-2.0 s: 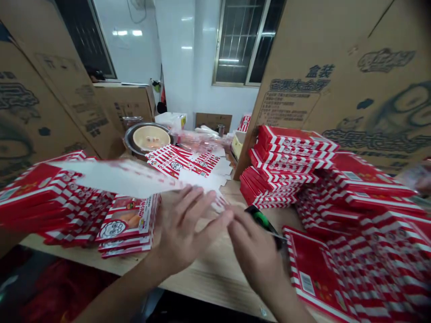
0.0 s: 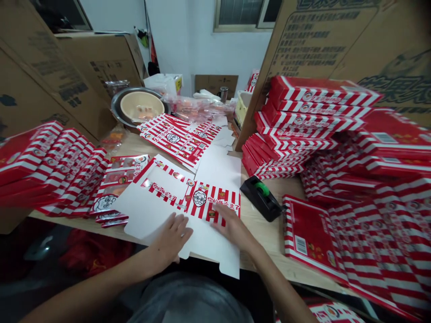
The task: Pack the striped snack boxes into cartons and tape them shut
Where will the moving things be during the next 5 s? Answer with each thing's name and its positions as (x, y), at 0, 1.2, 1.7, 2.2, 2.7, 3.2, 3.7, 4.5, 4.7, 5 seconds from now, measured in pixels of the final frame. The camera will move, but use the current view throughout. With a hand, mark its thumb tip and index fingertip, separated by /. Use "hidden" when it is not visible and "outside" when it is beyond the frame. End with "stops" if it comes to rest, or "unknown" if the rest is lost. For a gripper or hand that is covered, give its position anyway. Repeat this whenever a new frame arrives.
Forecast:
red-and-white striped display carton: (187, 202) (204, 212) (209, 211) (205, 207) (216, 208) (213, 206) (214, 214) (208, 221) (219, 222) (204, 222)
left hand: (182, 261)/(192, 230) (172, 271)/(181, 248) (226, 204)/(210, 201) (213, 207)/(205, 210) (181, 199)/(185, 176) (190, 180)/(180, 149) (191, 194)/(206, 185) (176, 181)/(190, 192) (169, 185)/(180, 185) (153, 193)/(181, 198)
right hand: (212, 219)/(211, 202) (224, 177)/(222, 175) unknown

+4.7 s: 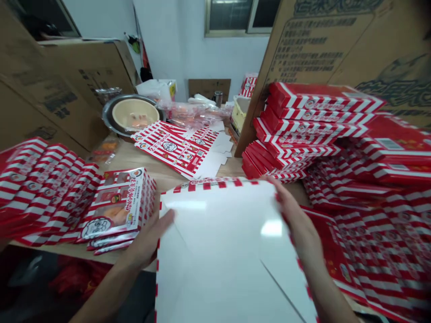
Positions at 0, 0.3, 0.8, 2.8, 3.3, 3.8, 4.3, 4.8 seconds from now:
red-and-white striped display carton: (229, 251) (215, 261) (232, 315) (279, 269) (236, 271) (223, 242) (207, 245) (205, 244)
stack of striped snack boxes: (118, 205) (118, 205) (118, 205) hidden (262, 194) (228, 219) (211, 226) (206, 229)
left hand: (170, 209)/(182, 204) (153, 231)/(185, 228) (192, 238)/(148, 262) unknown
right hand: (281, 198)/(267, 177) (283, 216)/(253, 222) (319, 230)/(289, 221) (320, 261)/(310, 231) (303, 256)/(289, 226) (303, 268)/(295, 238) (281, 229)/(265, 208) (268, 228)/(263, 216)

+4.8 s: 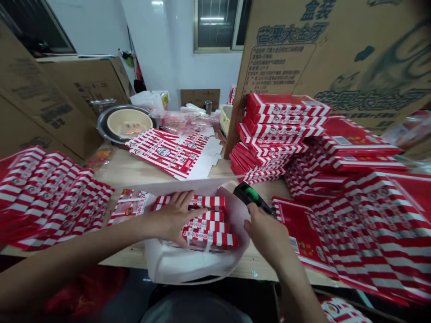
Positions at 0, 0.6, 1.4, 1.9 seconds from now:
red-and-white striped display carton: (195, 235) (194, 230) (201, 226) (203, 238)
stack of striped snack boxes: (197, 223) (192, 235) (196, 232) hidden
left hand: (186, 247)/(205, 211) (194, 213)/(198, 217) (198, 264)/(213, 229) unknown
right hand: (248, 215)/(245, 206) (237, 203)/(232, 204) (239, 210)/(231, 204) (248, 220)/(240, 206)

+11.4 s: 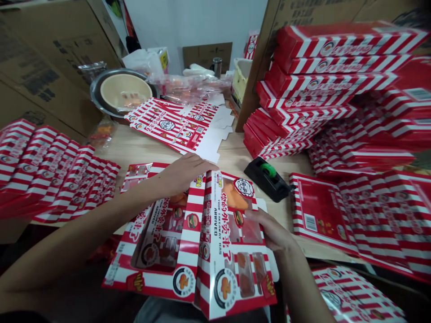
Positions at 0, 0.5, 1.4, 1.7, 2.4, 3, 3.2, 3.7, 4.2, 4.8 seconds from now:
red-and-white striped display carton: (165, 233) (163, 238) (162, 233) (162, 231) (160, 221) (159, 221) (160, 221) (161, 221) (150, 224) (168, 228)
stack of striped snack boxes: (164, 233) (161, 236) (164, 228) (164, 231) (165, 195) (166, 195) (165, 196) (166, 195) (152, 218) (165, 202)
stack of striped snack boxes: (237, 240) (233, 244) (238, 239) (241, 231) (221, 216) (222, 216) (220, 217) (217, 217) (215, 223) (169, 222)
left hand: (200, 172)/(216, 171) (197, 174)/(220, 170) (198, 169)/(203, 171) (198, 170)/(203, 168) (195, 249)/(211, 254) (175, 240)/(205, 274) (179, 244)/(205, 280) (183, 248)/(202, 264) (115, 187)/(148, 177) (133, 188)/(164, 189)
right hand: (243, 213)/(234, 212) (239, 215)/(230, 208) (234, 196)/(228, 186) (258, 282)/(259, 209) (236, 266)/(231, 243) (219, 268)/(229, 234) (220, 267)/(232, 223) (215, 265)/(233, 215) (221, 194)/(216, 184) (204, 198)/(201, 180)

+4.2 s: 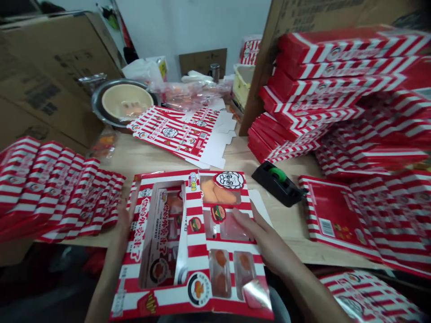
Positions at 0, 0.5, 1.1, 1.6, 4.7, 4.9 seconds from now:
red-and-white striped display carton: (165, 242) (184, 246) (184, 226) (235, 202) (234, 228) (217, 217)
stack of striped snack boxes: (165, 235) (180, 219) (206, 192) (233, 182) hidden hidden
stack of striped snack boxes: (232, 238) (184, 240) (162, 252) (229, 224) hidden hidden
left hand: (126, 204)/(157, 190) (145, 205)/(175, 202) unknown
right hand: (237, 206)/(228, 194) (220, 212)/(213, 191) outside/(149, 234) (228, 231)/(238, 202) (285, 282)/(282, 276) (272, 264)/(263, 258)

